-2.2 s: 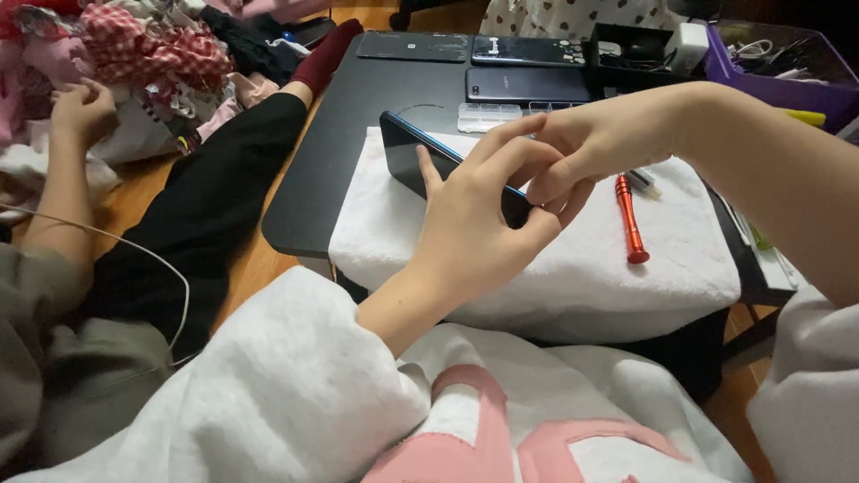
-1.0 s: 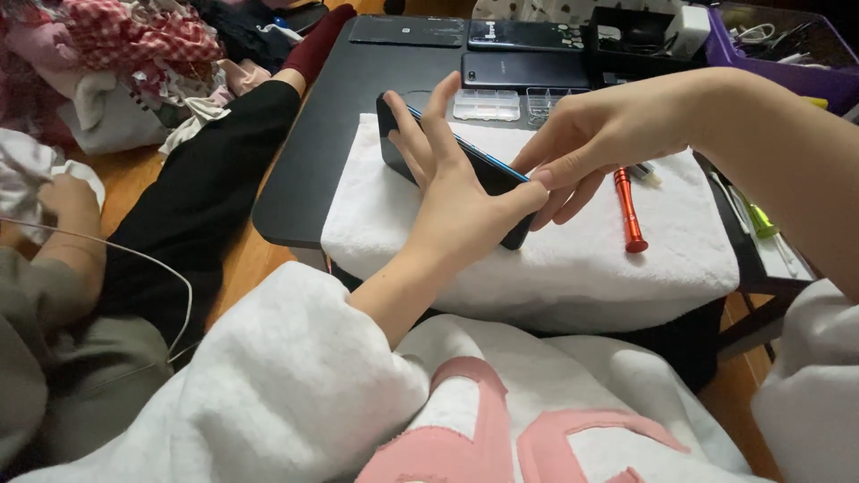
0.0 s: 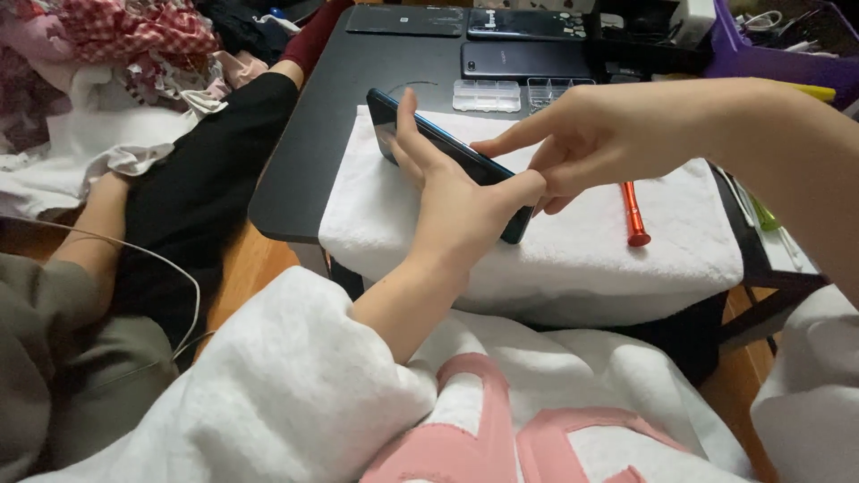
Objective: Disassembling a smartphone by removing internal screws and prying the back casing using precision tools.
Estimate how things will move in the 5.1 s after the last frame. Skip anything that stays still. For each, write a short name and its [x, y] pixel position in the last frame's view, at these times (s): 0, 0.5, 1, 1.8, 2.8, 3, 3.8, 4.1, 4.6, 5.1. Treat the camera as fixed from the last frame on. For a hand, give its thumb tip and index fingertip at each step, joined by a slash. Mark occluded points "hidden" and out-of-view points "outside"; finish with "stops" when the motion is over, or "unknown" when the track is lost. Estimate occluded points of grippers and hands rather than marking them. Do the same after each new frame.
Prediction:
blue-edged black smartphone: [448, 164] [444, 160] [443, 158] [442, 159] [435, 158] [432, 161] [430, 159] [428, 163] [436, 161] [449, 162]
left hand: [528, 184]/[410, 94] [523, 182]/[399, 90] [526, 183]/[398, 87] [527, 184]/[406, 80] [528, 172]/[400, 85] [533, 161]/[392, 88] [528, 145]/[412, 66] [519, 153]/[422, 65] [524, 159]/[422, 70] [528, 169]/[391, 111]
right hand: [550, 198]/[483, 152] [544, 196]/[478, 146] [535, 194]/[472, 148] [530, 182]/[478, 150] [520, 172]/[477, 146] [514, 174]/[476, 155] [499, 177]/[472, 162] [493, 181]/[483, 174] [528, 163]/[483, 154] [572, 204]/[482, 175]

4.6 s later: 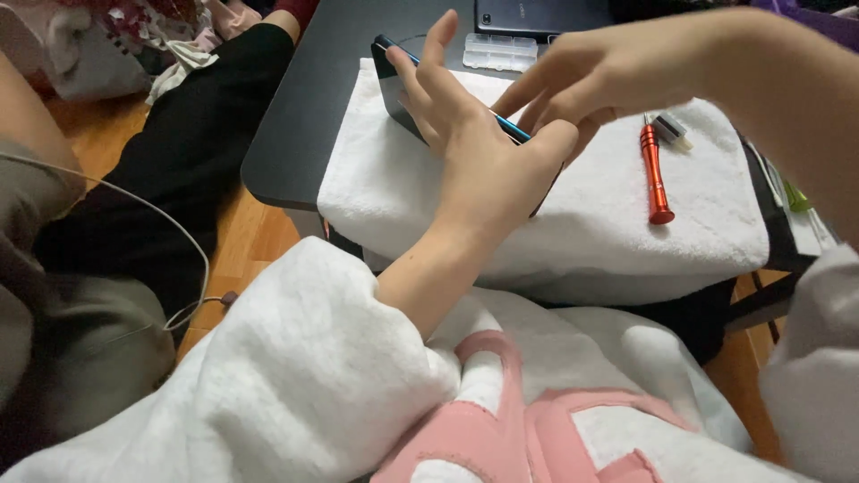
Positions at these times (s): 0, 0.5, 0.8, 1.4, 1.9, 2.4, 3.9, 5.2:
blue-edged black smartphone: [456, 123] [471, 125] [469, 127] [465, 129] [476, 121] [479, 122] [378, 63] [388, 54]
left hand: [554, 123]/[448, 17] [560, 134]/[410, 66] [564, 124]/[414, 80] [550, 134]/[417, 79] [572, 148]/[419, 74] [575, 154]/[455, 31] [413, 106]/[391, 11] [437, 118]/[434, 21]
right hand: [558, 128]/[506, 119] [605, 175]/[505, 141] [591, 165]/[490, 115] [576, 166]/[505, 153] [603, 174]/[501, 101] [591, 196]/[528, 106] [435, 113]/[396, 34] [439, 100]/[423, 77]

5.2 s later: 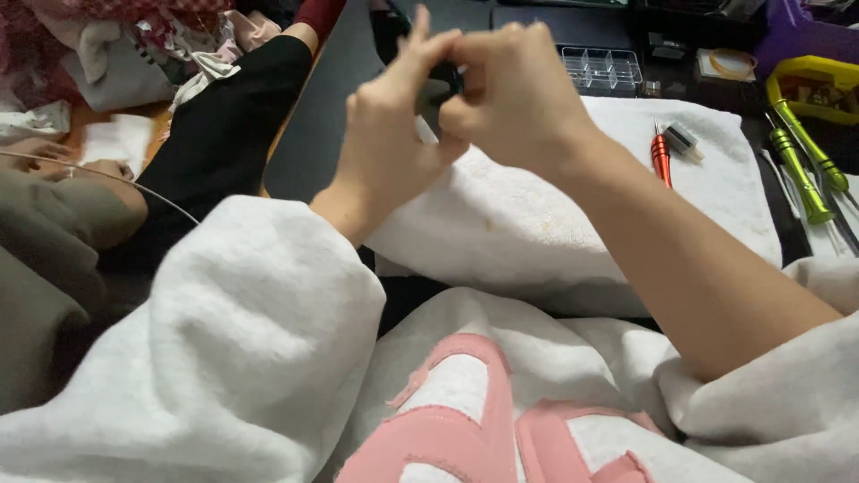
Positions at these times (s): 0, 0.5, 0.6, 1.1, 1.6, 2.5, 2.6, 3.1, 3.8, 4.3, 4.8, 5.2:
left hand: [457, 123]/[457, 35] [458, 125]/[449, 38] [458, 118]/[446, 37] [440, 129]/[429, 22] [442, 129]/[435, 33] [436, 128]/[430, 40] [439, 125]/[432, 36] [436, 111]/[425, 46] [445, 97]/[431, 31] [427, 93]/[425, 40] [428, 98]/[436, 50] [430, 94]/[413, 4]
right hand: [459, 106]/[445, 85] [447, 120]/[440, 63] [446, 118]/[432, 57] [448, 109]/[432, 89] [447, 116]/[423, 88] [439, 118]/[424, 90] [443, 116]/[422, 81] [446, 108]/[454, 110] [445, 90]/[441, 100] [446, 72]/[431, 86] [431, 68]/[409, 11] [429, 80]/[404, 22]

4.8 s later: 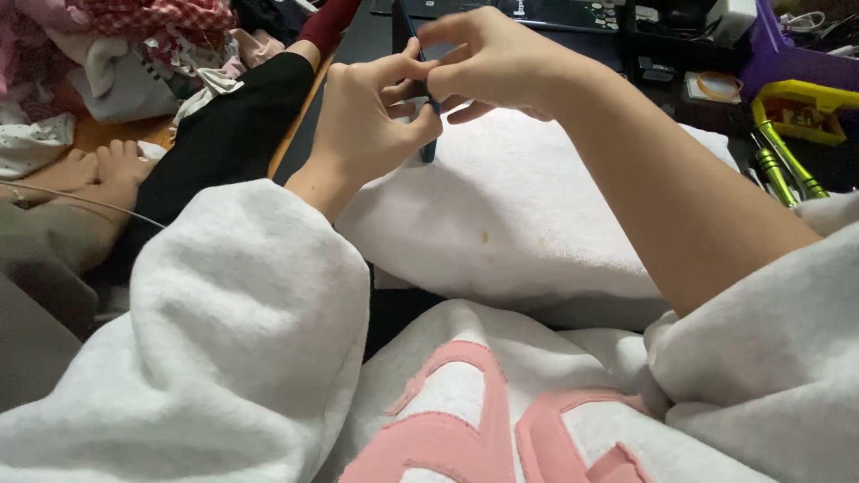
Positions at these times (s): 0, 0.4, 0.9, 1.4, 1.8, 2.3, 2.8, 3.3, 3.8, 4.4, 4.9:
blue-edged black smartphone: [417, 78] [417, 79] [409, 79] [400, 74] [409, 74] [413, 74] [415, 72] [411, 73] stops
left hand: [434, 115]/[442, 71] [435, 111]/[421, 29] [425, 114]/[412, 20] [413, 109]/[407, 59] [418, 103]/[414, 43] [438, 98]/[421, 45] [448, 101]/outside [429, 90]/[421, 6] [432, 90]/[418, 28] [410, 73]/[392, 33] [417, 70]/[391, 39]
right hand: [436, 88]/[417, 36] [434, 99]/[412, 45] [423, 104]/[412, 91] [423, 107]/[418, 105] [412, 80]/[407, 63] [433, 86]/[412, 63] [414, 97]/[397, 66] [417, 91]/[407, 61] [425, 93]/[415, 76] [428, 86]/[422, 66] [428, 91]/[425, 58]

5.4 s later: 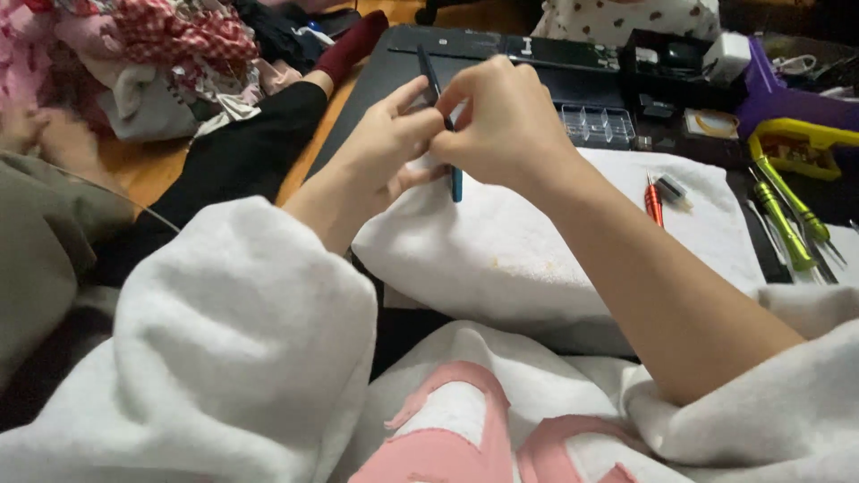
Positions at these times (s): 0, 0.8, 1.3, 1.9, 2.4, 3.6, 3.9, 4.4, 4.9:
left hand: [441, 125]/[424, 82] [439, 126]/[426, 88] [438, 121]/[452, 103] [449, 122]/[445, 93] [453, 126]/[435, 79] [453, 128]/[420, 90] [455, 129]/[418, 76] [452, 139]/[412, 80] [448, 132]/[415, 81]
right hand: [443, 140]/[440, 119] [461, 148]/[448, 114] [443, 127]/[435, 90] [452, 114]/[434, 125] [444, 101]/[431, 85] [438, 116]/[438, 130] [441, 115]/[422, 123] [441, 165]/[440, 110] [451, 154]/[438, 123]

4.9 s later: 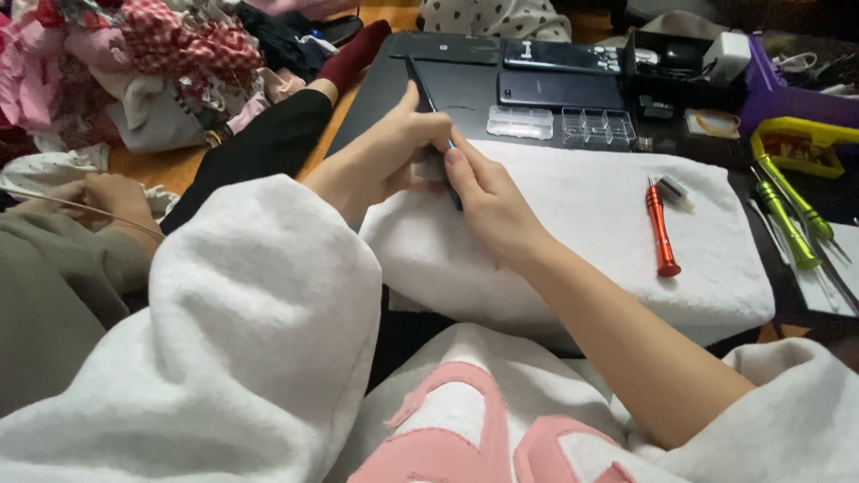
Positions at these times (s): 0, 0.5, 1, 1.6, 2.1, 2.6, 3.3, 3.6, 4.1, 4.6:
blue-edged black smartphone: [435, 131] [436, 128] [442, 130] [440, 133] [440, 137] [440, 137] [438, 133] [460, 125] [504, 156] [496, 173]
left hand: [446, 134]/[412, 86] [453, 126]/[417, 78] [448, 133]/[439, 87] [458, 141]/[425, 69] [467, 151]/[430, 82] [470, 144]/[450, 105] [447, 146]/[434, 87] [464, 146]/[452, 71] [423, 151]/[470, 120] [413, 153]/[464, 138]
right hand: [450, 156]/[436, 126] [463, 140]/[436, 101] [451, 123]/[431, 133] [449, 133]/[442, 156] [434, 142]/[428, 112] [454, 133]/[441, 125] [451, 177]/[435, 107] [460, 178]/[450, 105] [427, 180]/[460, 140] [509, 217]/[489, 131]

